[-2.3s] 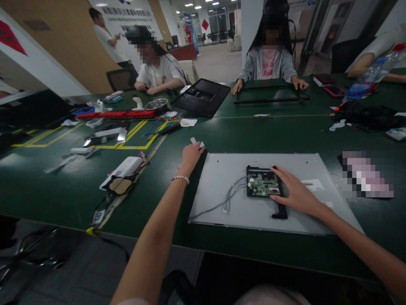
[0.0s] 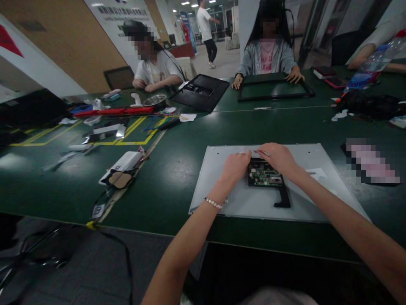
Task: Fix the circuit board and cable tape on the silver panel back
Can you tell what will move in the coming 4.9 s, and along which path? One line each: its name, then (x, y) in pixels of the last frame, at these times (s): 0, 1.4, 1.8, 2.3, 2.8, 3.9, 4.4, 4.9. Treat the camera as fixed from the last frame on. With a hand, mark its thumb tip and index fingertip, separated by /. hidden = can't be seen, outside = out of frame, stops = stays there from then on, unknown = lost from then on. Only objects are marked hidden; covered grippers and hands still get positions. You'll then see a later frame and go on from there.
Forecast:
long white tape strip: (240, 151) (242, 151) (242, 151) (244, 157) (242, 158) (234, 177) (234, 175) (236, 181)
short white tape piece: (253, 152) hidden (268, 158) stops
left hand: (245, 159)/(248, 156) (257, 186)/(260, 153) (257, 185)/(260, 153) (238, 154)/(242, 144) (236, 150)/(241, 148) (232, 170)/(234, 170) (229, 173)/(236, 167) (231, 180)/(235, 176)
right hand: (260, 152)/(256, 154) (271, 158)/(266, 158) (272, 159)/(266, 160) (275, 158)/(268, 156) (276, 157)/(268, 154) (249, 204)/(237, 187) (246, 209)/(237, 195) (244, 211)/(236, 193)

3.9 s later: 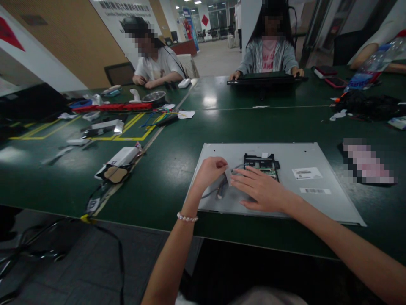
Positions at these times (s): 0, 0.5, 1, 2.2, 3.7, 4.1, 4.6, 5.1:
silver panel: (268, 180) (268, 180) (268, 180) (268, 180) (256, 178) (246, 177) (231, 174) (227, 173)
long white tape strip: (228, 175) (228, 173) (229, 178) (230, 182) (195, 174) stops
left hand: (227, 167)/(229, 168) (224, 171)/(231, 165) (225, 178)/(230, 174) (229, 183)/(230, 174) (253, 199)/(259, 198) (253, 199)/(260, 199) stops
right hand: (241, 202)/(231, 185) (239, 207)/(231, 193) (236, 208)/(230, 190) (235, 214)/(235, 205) (324, 197)/(324, 177) (294, 218)/(290, 191) (274, 211)/(272, 186) (281, 209)/(280, 177)

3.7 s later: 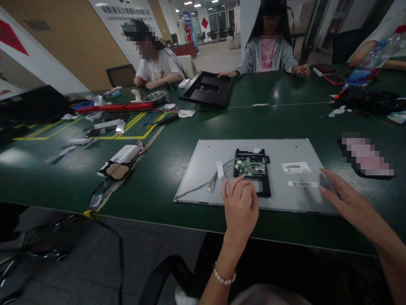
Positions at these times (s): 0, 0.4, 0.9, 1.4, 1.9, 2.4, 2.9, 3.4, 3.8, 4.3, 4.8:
silver panel: (255, 174) (246, 173) (230, 170) (227, 170) (219, 168) (203, 165) (199, 165) stops
circuit board in black bracket with cables: (251, 165) (251, 165) (251, 165) (251, 165) (251, 165) (251, 165) (251, 165) (191, 150) (187, 144) (185, 144) (184, 145)
long white tape strip: (220, 169) (220, 169) (220, 169) (220, 169) (220, 169) (220, 169) (220, 169) (220, 169) (203, 158) (184, 146) (169, 136)
left hand: (252, 191)/(257, 191) (252, 192)/(258, 192) (252, 193)/(258, 193) (252, 194)/(258, 194) (252, 193)/(258, 194) (251, 194)/(257, 194) (234, 181)/(239, 176) (202, 157)/(198, 149) (197, 147)/(193, 144) (197, 138)/(196, 135) (173, 134)/(174, 134)
right hand: (322, 189)/(323, 170) (293, 212)/(289, 186) (273, 205)/(271, 181) (280, 203)/(279, 172) (266, 201)/(265, 172) (251, 194)/(243, 170) (239, 190)/(238, 170) stops

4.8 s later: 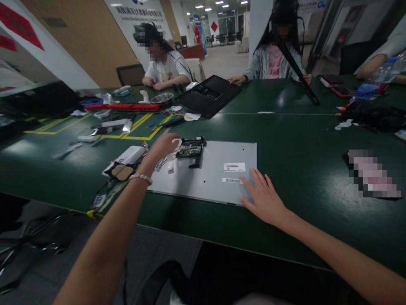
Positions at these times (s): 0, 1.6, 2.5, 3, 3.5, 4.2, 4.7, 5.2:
silver panel: (204, 170) (204, 170) (203, 173) (221, 181) (239, 187) (260, 188) (262, 185) (262, 185)
circuit board in black bracket with cables: (190, 149) (190, 149) (190, 149) (190, 149) (190, 149) (190, 149) (190, 149) (247, 166)
long white tape strip: (176, 141) (189, 136) stops
left hand: (180, 138)/(180, 139) (177, 136)/(174, 133) (158, 152)/(160, 152) (169, 159)/(170, 156) (183, 166)/(184, 160) (201, 169)/(202, 162) (224, 171)/(216, 149) (241, 180)/(239, 151)

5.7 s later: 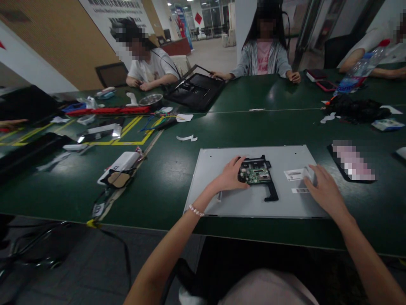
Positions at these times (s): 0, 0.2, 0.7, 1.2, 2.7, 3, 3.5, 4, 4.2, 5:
long white tape strip: (185, 138) (185, 138) (185, 138) (185, 138) (193, 138) (198, 143) (209, 151) (222, 162) (221, 163) (215, 161)
short white tape piece: (194, 139) (194, 139) (194, 139) (194, 139) hidden hidden hidden hidden hidden (224, 164)
left hand: (248, 188)/(245, 156) (248, 188)/(244, 157) (234, 179)/(227, 152) (199, 175)/(196, 163) (197, 139)/(191, 141) (191, 137)/(191, 140) (214, 155)/(218, 154) (221, 166)/(219, 167) (220, 165)/(220, 163) (206, 159)/(207, 152)
right hand: (305, 178)/(309, 166) (305, 179)/(309, 167) (303, 179)/(307, 167) (308, 177)/(310, 165) (303, 181)/(302, 171) (302, 181)/(301, 171) (302, 181)/(301, 171) (303, 179)/(306, 165) (291, 175)/(290, 158) (226, 163)/(223, 164)

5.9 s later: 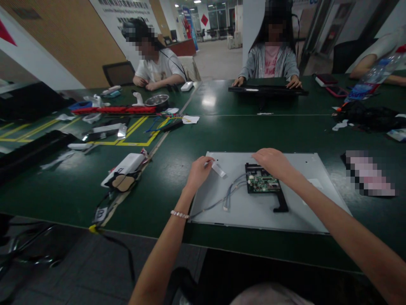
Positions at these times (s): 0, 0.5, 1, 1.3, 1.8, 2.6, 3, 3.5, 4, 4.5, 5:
long white tape strip: (218, 169) (219, 170) (219, 170) (219, 170) (219, 170) (219, 170) (219, 171) (218, 167) (227, 176) (233, 187) (233, 185)
short white tape piece: (253, 156) (269, 161) (277, 160) (268, 162) stops
left hand: (211, 163)/(215, 162) (246, 185)/(247, 165) (253, 191)/(257, 160) (253, 192)/(256, 161) (253, 192)/(255, 161) (235, 183)/(236, 166) (213, 166)/(214, 155) (212, 165)/(218, 161) (222, 168)/(225, 167) (227, 179)/(233, 178) (226, 180)/(230, 170)
right hand: (259, 160)/(254, 161) (272, 163)/(268, 163) (280, 160)/(273, 159) (273, 164)/(266, 163) (268, 167)/(265, 166) (275, 170)/(266, 162) (274, 166)/(267, 165) (275, 174)/(268, 170) (268, 185)/(258, 177) (244, 209)/(232, 198) (240, 207)/(233, 197)

